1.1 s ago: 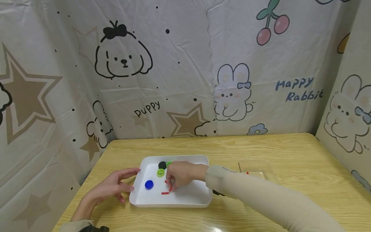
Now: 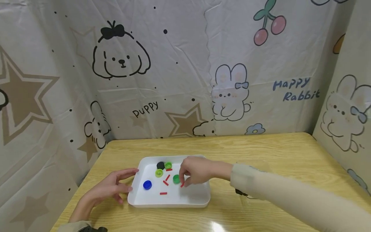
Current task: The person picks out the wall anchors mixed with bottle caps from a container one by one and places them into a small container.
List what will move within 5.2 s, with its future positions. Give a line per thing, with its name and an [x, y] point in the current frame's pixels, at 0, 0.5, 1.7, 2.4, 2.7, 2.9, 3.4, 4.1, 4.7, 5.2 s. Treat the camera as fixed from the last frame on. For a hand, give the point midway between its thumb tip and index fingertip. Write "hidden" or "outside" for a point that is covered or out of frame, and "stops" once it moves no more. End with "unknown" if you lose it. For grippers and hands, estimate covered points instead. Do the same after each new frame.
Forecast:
red wall anchor: [183, 185] [194, 179] [217, 173] [238, 172] [246, 174] [249, 174] [252, 176] [251, 179] [246, 179] [246, 179]
right hand: [185, 183] [196, 178] [217, 172] [238, 173] [245, 174] [248, 174] [251, 175] [249, 176] [246, 174] [235, 172]

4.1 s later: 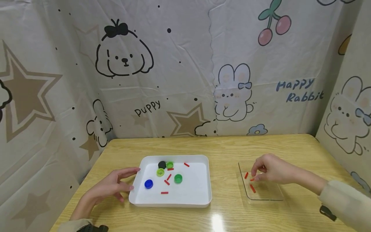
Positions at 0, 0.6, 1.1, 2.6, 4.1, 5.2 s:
red wall anchor: [187, 164] [187, 164] [187, 164] [187, 164] [187, 164] [190, 171]
right hand: [251, 177] [249, 174] [237, 173] [193, 164] [186, 163] [190, 169]

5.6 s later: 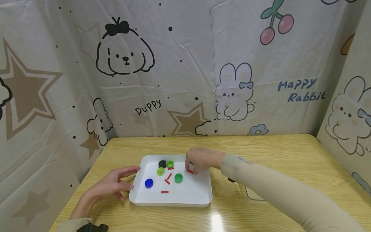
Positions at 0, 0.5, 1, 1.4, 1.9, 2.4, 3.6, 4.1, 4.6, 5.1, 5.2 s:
red wall anchor: [190, 171] [190, 172] [190, 172] [190, 171] [192, 171] [194, 169] [216, 170] [228, 172] [238, 174] [242, 175] [244, 175]
right hand: [190, 170] [190, 170] [190, 171] [190, 171] [191, 170] [194, 168] [215, 171] [226, 173] [235, 175] [240, 176] [241, 176]

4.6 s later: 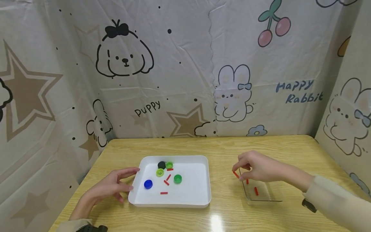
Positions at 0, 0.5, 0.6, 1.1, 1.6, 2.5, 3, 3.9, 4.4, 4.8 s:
red wall anchor: [237, 175] [241, 175] [243, 176] [251, 177] [256, 179] [251, 183] [251, 183] [251, 183] hidden hidden
right hand: [234, 176] [239, 177] [240, 177] [247, 177] [253, 180] [252, 178] [237, 174] [205, 174] [189, 178] [177, 185]

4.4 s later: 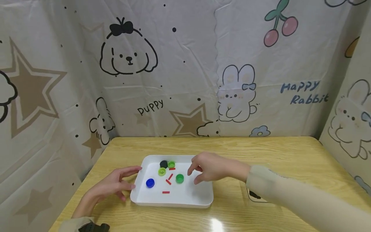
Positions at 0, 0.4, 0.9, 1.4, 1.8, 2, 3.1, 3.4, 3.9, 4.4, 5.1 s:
red wall anchor: [166, 192] [166, 192] [166, 192] [166, 192] [166, 192] [166, 193] [169, 196] [173, 193] stops
right hand: [192, 178] [179, 184] [173, 190] [169, 191] [168, 192] [168, 192] [172, 191] [176, 189] stops

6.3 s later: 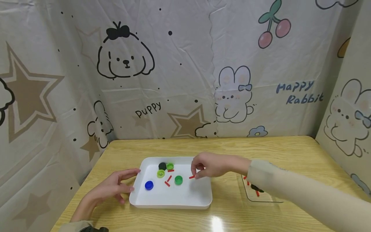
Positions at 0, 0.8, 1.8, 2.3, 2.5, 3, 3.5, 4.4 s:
red wall anchor: [192, 177] [214, 168] [248, 171] [253, 177] stops
right hand: [195, 176] [216, 168] [249, 170] [253, 176] [254, 177] [251, 179] [248, 176] [210, 177]

